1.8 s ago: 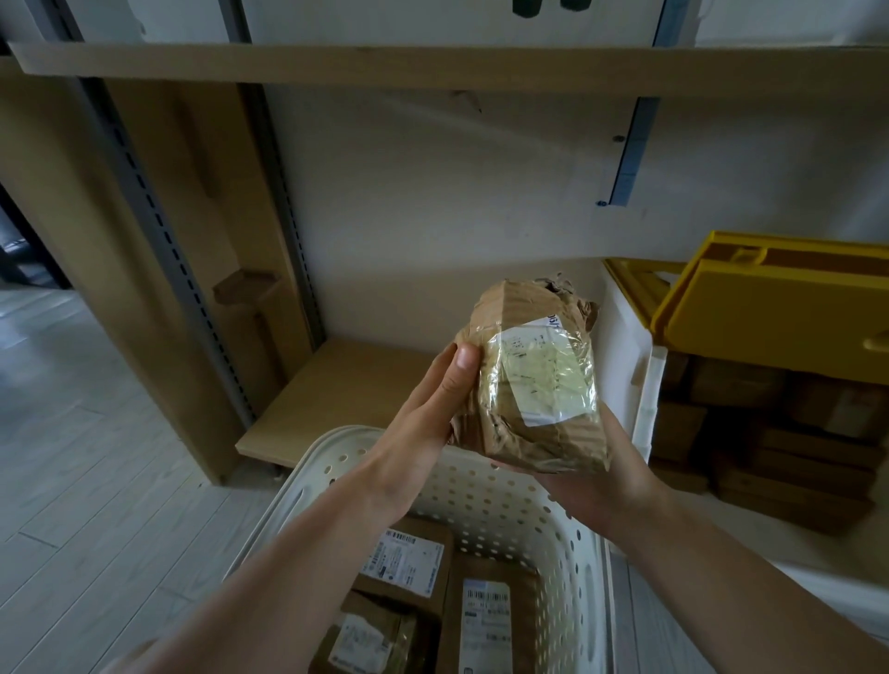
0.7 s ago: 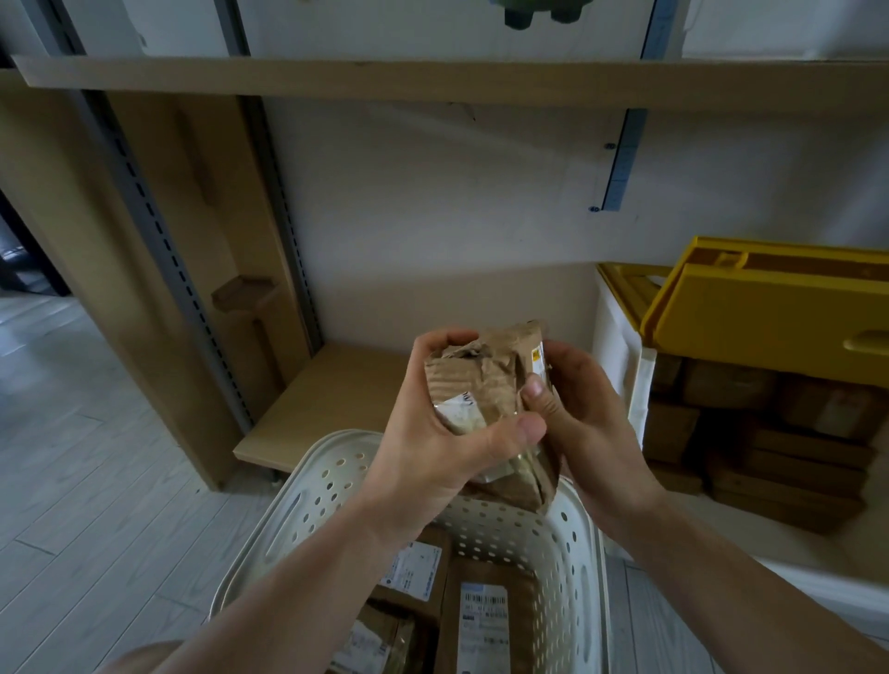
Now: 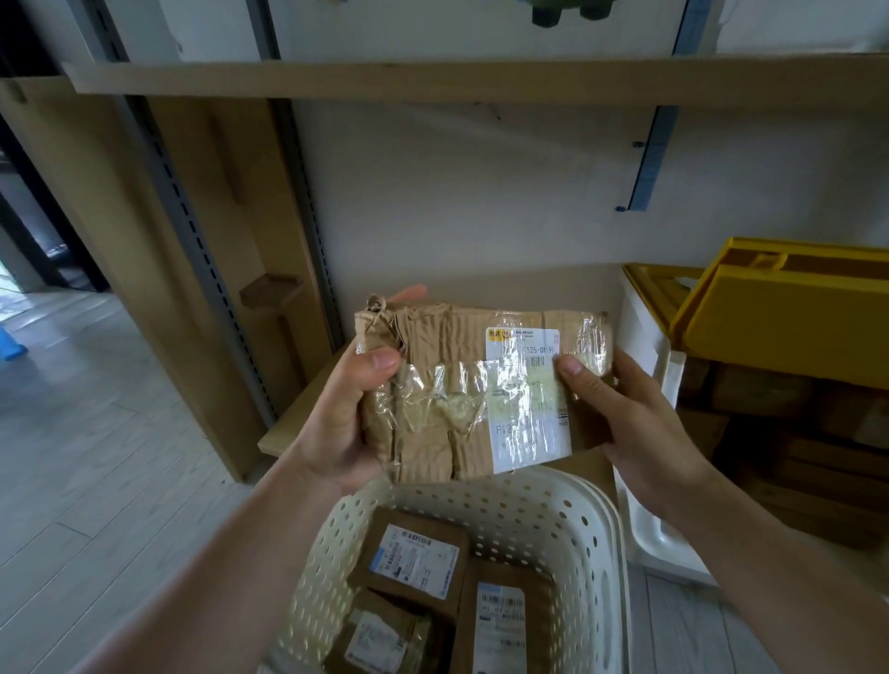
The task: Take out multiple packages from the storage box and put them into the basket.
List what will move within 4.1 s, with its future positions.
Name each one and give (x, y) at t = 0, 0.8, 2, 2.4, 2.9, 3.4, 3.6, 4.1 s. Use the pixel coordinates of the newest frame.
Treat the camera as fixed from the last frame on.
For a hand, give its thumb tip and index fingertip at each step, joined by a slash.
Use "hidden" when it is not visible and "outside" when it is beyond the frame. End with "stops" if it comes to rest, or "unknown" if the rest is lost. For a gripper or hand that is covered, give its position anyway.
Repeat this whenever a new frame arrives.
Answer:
crumpled cardboard parcel with yellow-logo label: (482, 392) (498, 373) (484, 406) (466, 459) (470, 513) (489, 588) (510, 609) (525, 636)
left hand: (420, 360)/(440, 305) (401, 322)/(399, 324) (380, 347)/(387, 348) (379, 402)/(380, 397) (443, 561)/(433, 532) (479, 620)/(475, 626) (506, 637)/(495, 642) (530, 664)/(506, 634)
right hand: (568, 368)/(556, 341) (590, 363)/(614, 330) (562, 407)/(580, 362) (541, 459)/(554, 405) (515, 456)/(535, 425) (510, 485)/(518, 467) (514, 529)/(516, 488) (537, 597)/(531, 541)

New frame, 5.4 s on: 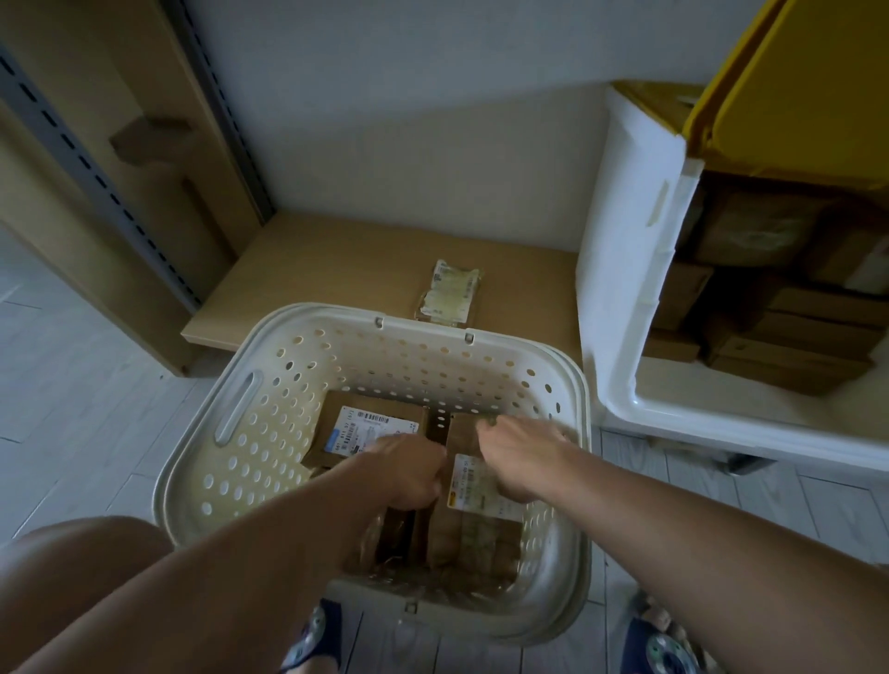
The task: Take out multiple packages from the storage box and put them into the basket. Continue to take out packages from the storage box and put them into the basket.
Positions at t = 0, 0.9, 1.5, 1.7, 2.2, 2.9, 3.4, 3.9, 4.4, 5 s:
cardboard box with red-and-white tape: (851, 253) (851, 253) (851, 253) (851, 253) (851, 253) (849, 254) outside outside outside outside
left hand: (441, 480)/(433, 474) (473, 391)/(487, 341) (720, 392)/(733, 347) (783, 398)/(794, 348) (790, 387)/(790, 340) (764, 403)/(762, 407) (781, 418)/(757, 427) (808, 434)/(802, 361) (853, 317)/(840, 186) (751, 179)/(722, 224)
right hand: (517, 473)/(494, 434) (503, 388)/(484, 311) (690, 381)/(683, 330) (752, 381)/(747, 345) (849, 265)/outside (812, 233)/(873, 231) (885, 221)/outside outside outside outside

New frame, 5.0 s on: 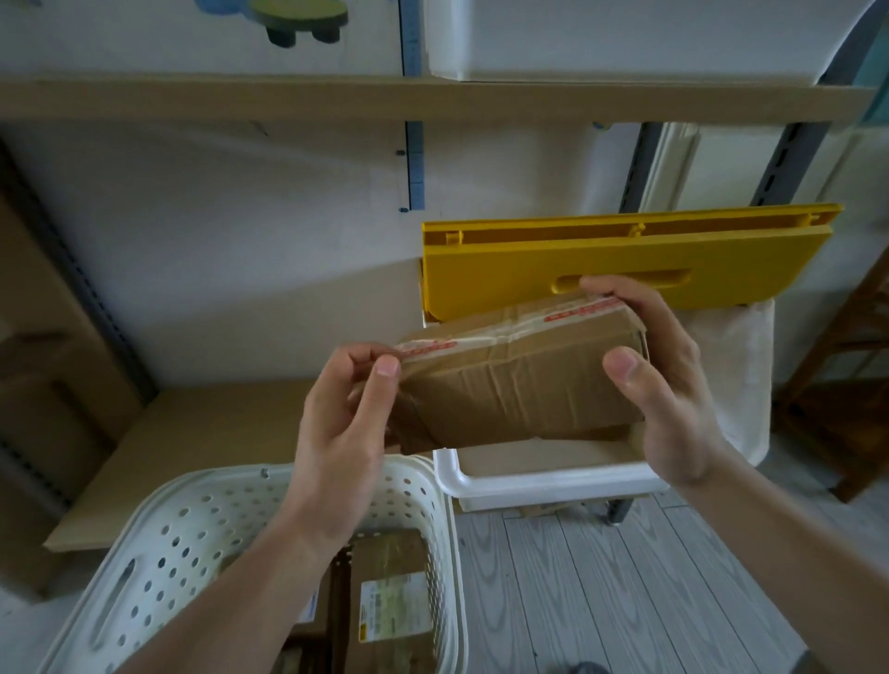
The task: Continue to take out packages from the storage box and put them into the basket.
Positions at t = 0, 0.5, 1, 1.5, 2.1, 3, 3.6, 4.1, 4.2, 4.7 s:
cardboard box with red-and-white tape: (514, 375) (359, 355) (263, 338) (233, 331) (245, 344) (269, 333) (237, 351) (248, 337) (250, 343) (227, 332)
left hand: (394, 357)/(408, 372) (236, 349)/(239, 342) (172, 348)/(137, 330) (175, 382)/(126, 327) (248, 369)/(191, 335) (242, 370)/(264, 333) (176, 376)/(228, 338) (140, 368)/(153, 349) (133, 373)/(150, 362) (141, 351)/(138, 356)
right hand: (603, 351)/(580, 295) (445, 343)/(448, 278) (349, 332)/(364, 266) (323, 324)/(334, 268) (355, 316)/(337, 308) (325, 326)/(299, 315) (318, 343)/(331, 320) (316, 337)/(346, 302) (322, 334)/(353, 304) (353, 312)/(346, 315)

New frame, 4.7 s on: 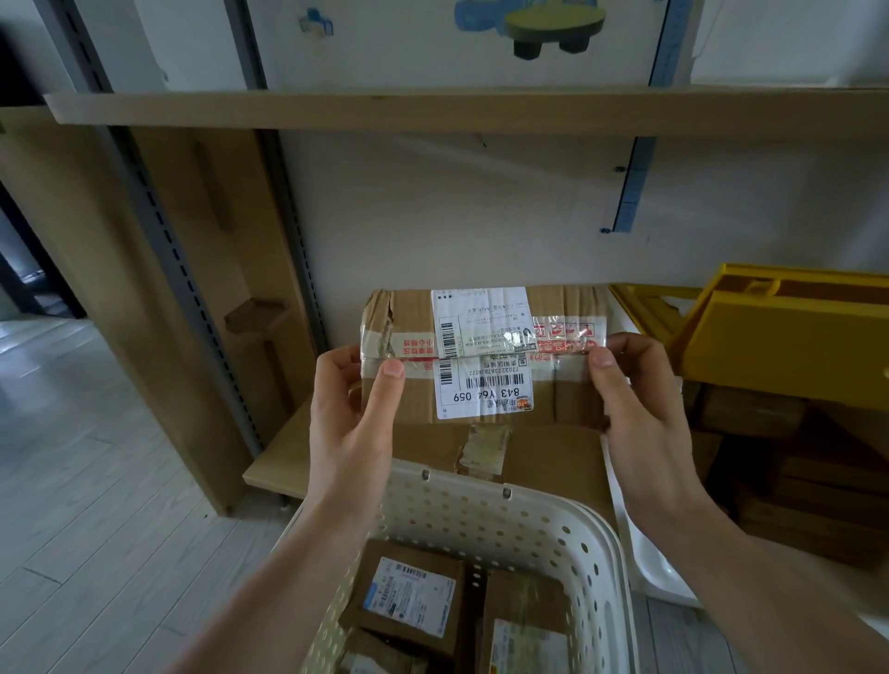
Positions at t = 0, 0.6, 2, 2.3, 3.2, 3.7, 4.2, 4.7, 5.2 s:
cardboard box with red-and-white tape: (485, 354) (481, 358) (487, 379) (483, 386) (489, 354) (493, 366) (494, 370) (494, 378) (498, 376)
left hand: (401, 356)/(388, 356) (404, 375)/(359, 319) (460, 402)/(409, 335) (436, 381)/(392, 329) (395, 359)/(383, 369) (415, 367)/(393, 365) (416, 372)/(392, 360) (418, 377)/(393, 364) (423, 376)/(397, 364)
right hand: (596, 351)/(588, 352) (579, 373)/(584, 351) (532, 393)/(544, 359) (526, 401)/(538, 352) (578, 373)/(583, 340) (583, 370)/(587, 336) (580, 364)/(587, 335) (580, 369)/(587, 345) (582, 368)/(589, 343)

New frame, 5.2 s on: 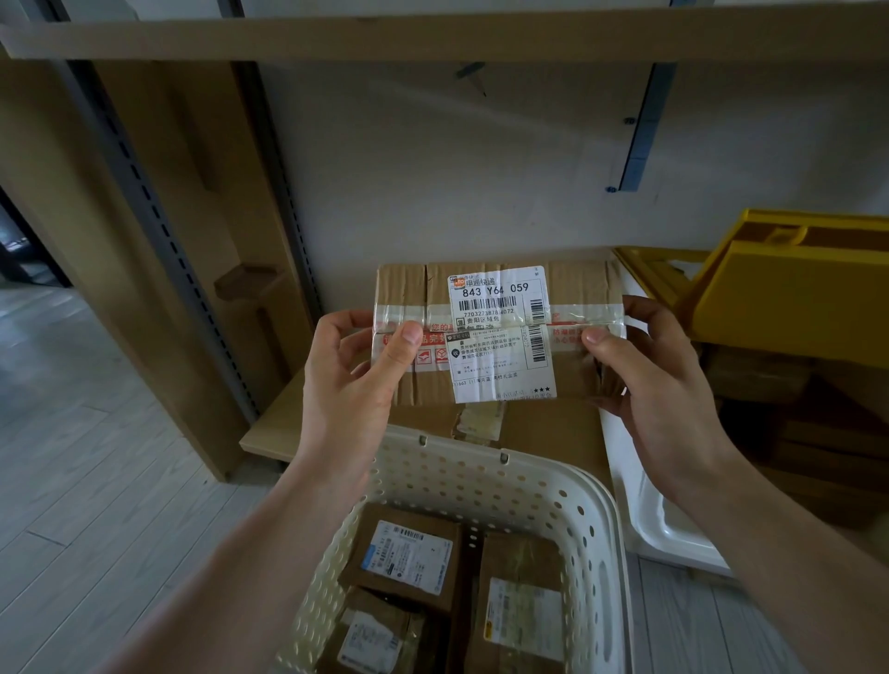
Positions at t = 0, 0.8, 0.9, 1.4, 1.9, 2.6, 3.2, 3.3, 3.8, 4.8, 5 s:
cardboard box with red-and-white tape: (497, 332) (490, 335) (487, 335) (465, 393) (430, 488) (410, 529) (411, 526) (408, 533) stops
left hand: (418, 335)/(390, 324) (408, 338)/(383, 327) (406, 337)/(382, 327) (390, 380)/(370, 371) (380, 469)/(366, 465) (364, 549)/(351, 501) (379, 547)/(363, 505) (379, 533)/(359, 493) (436, 467)/(432, 418) (626, 424)/(634, 396) (681, 425)/(675, 413)
right hand: (586, 327)/(595, 302) (577, 330)/(587, 305) (577, 329)/(587, 305) (541, 390)/(550, 373) (491, 490)/(508, 482) (448, 542)/(459, 537) (447, 560)/(453, 537) (448, 564)/(457, 534) (474, 495)/(473, 444) (693, 464)/(690, 425) (742, 470)/(741, 424)

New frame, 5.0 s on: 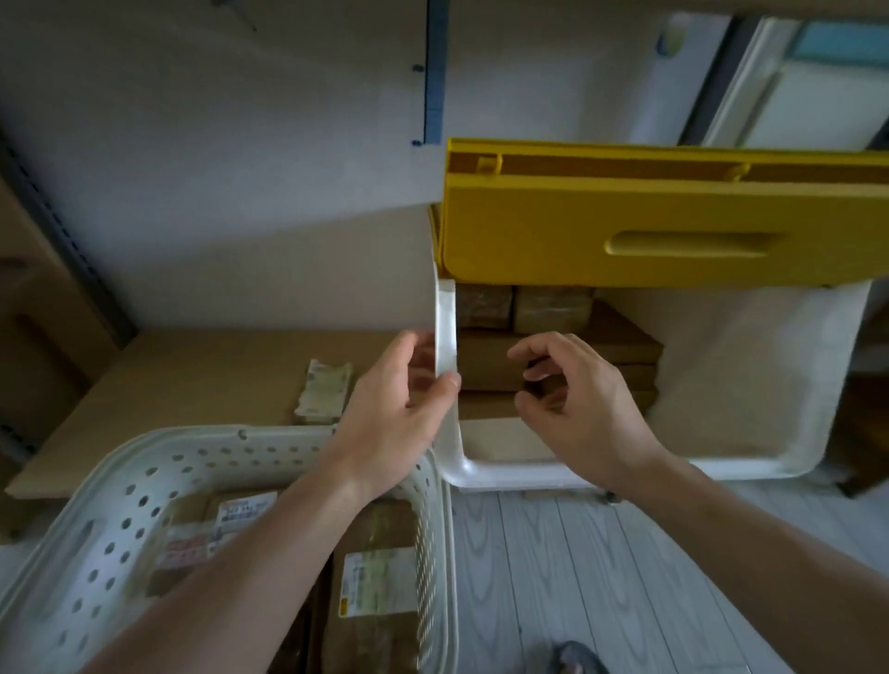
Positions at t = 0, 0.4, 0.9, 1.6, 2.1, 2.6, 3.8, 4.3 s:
cardboard box with black handwriting: (551, 307) (551, 307) (556, 312) (563, 307) (590, 348) (581, 397) (500, 457) (393, 434)
left hand: (457, 366)/(456, 356) (466, 344)/(462, 355) (454, 347)/(456, 361) (453, 345)/(457, 355) (465, 364)/(452, 325) (553, 394)/(531, 389) (426, 544)/(416, 403) (321, 465)/(318, 382)
right hand: (521, 396)/(513, 355) (559, 387)/(569, 344) (519, 315)/(581, 280) (523, 322)/(605, 286) (558, 384)/(652, 317) (551, 502)/(660, 403) (554, 404)/(535, 399) (454, 377)/(445, 380)

